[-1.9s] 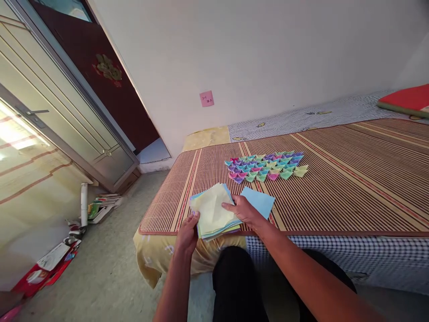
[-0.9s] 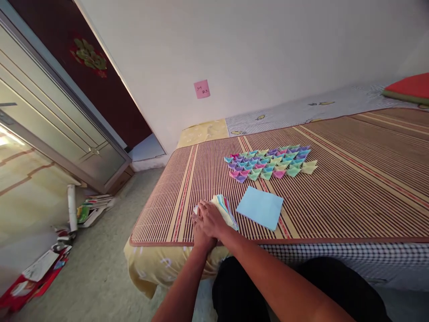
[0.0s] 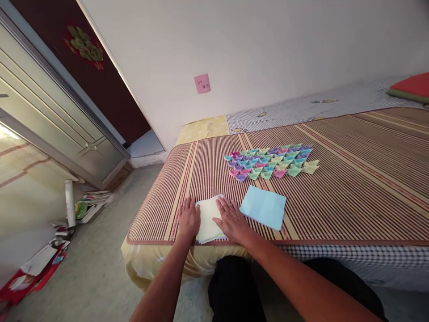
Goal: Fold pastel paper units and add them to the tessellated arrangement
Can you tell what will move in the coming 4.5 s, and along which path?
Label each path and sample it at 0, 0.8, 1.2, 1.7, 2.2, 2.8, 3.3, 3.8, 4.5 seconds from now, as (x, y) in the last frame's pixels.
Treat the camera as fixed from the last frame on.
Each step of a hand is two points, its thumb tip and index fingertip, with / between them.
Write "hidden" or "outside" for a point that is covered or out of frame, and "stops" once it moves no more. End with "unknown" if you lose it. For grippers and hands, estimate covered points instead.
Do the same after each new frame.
stack of pastel paper squares: (210, 219) (208, 217) (208, 215) (209, 203) (211, 204) (206, 201) (209, 204) (210, 206) (214, 216)
left hand: (199, 207)/(197, 199) (200, 210)/(196, 208) (207, 208)/(206, 209) (207, 210)/(201, 199) unknown
right hand: (215, 218)/(215, 201) (214, 217)/(214, 201) (213, 214)/(215, 196) (215, 211)/(216, 192) (214, 212)/(220, 187) (212, 214)/(204, 184) (213, 211)/(215, 190) (212, 209)/(220, 185) (226, 203)/(230, 207)

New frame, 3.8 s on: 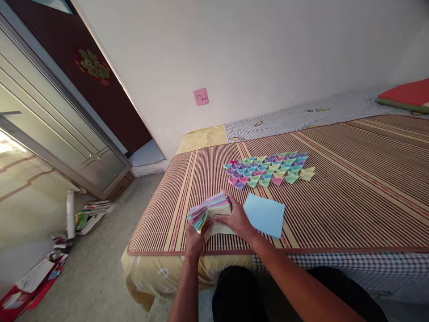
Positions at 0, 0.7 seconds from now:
stack of pastel paper squares: (210, 214) (213, 224)
left hand: (212, 220)/(207, 211) (204, 228)/(199, 214)
right hand: (211, 217)/(219, 192) (225, 210)/(228, 214)

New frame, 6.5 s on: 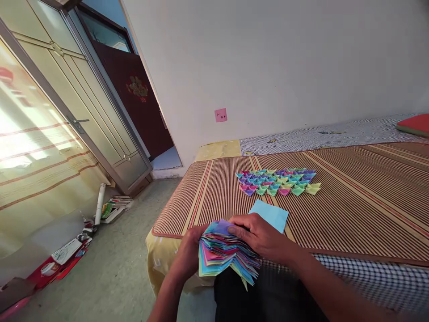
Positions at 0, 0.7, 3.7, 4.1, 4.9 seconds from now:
stack of pastel paper squares: (226, 251) (225, 211) (224, 216) stops
purple paper sheet: hidden hidden (231, 195) (230, 192) (230, 178)
left hand: (223, 244)/(221, 243) (216, 209)/(219, 210) (221, 220)/(219, 220) (222, 220)/(220, 220) unknown
right hand: (225, 227)/(233, 242) (226, 220)/(226, 198) (245, 194)/(245, 197) (243, 188)/(241, 189) (234, 180)/(237, 180)

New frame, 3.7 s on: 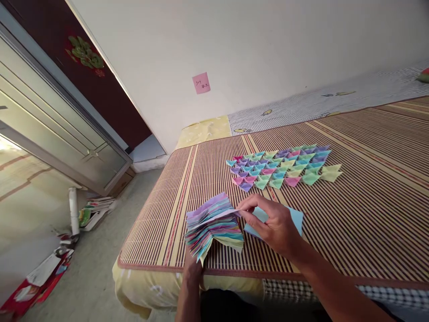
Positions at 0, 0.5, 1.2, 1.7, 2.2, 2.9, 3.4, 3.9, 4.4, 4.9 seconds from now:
stack of pastel paper squares: (213, 229) (213, 228) (216, 228) (217, 228) (216, 225) (212, 220) (210, 216) (209, 219) (208, 221) (206, 223)
purple paper sheet: (218, 212) (216, 207) (217, 177) (206, 208) (210, 207) hidden hidden hidden hidden hidden
right hand: (242, 209)/(241, 214) (237, 197)/(234, 199) (222, 179)/(227, 179) (218, 195)/(219, 201) (226, 194)/(224, 202) (229, 244)/(220, 196) (211, 220)/(213, 207) (209, 229)/(214, 206) (210, 230)/(209, 215) (214, 229)/(213, 216)

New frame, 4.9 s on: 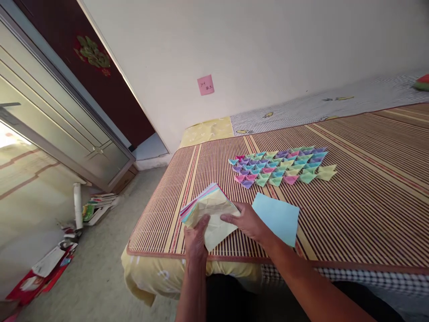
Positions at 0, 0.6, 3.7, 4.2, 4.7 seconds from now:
stack of pastel paper squares: (210, 214) (216, 240) (208, 216) stops
left hand: (209, 214)/(203, 204) (211, 242)/(211, 222) (181, 213)/(194, 209) unknown
right hand: (218, 219)/(217, 208) (221, 234)/(223, 227) unknown

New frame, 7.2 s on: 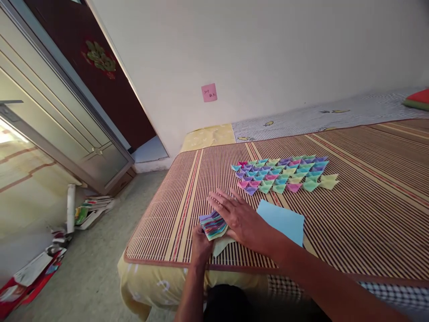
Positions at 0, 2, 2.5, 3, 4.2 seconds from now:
stack of pastel paper squares: (215, 226) (209, 233) (225, 255) (224, 233) (224, 235)
right hand: (221, 225)/(207, 205) (226, 239)/(225, 240) (235, 228)/(233, 240) (236, 219)/(232, 215) (222, 239)/(213, 221)

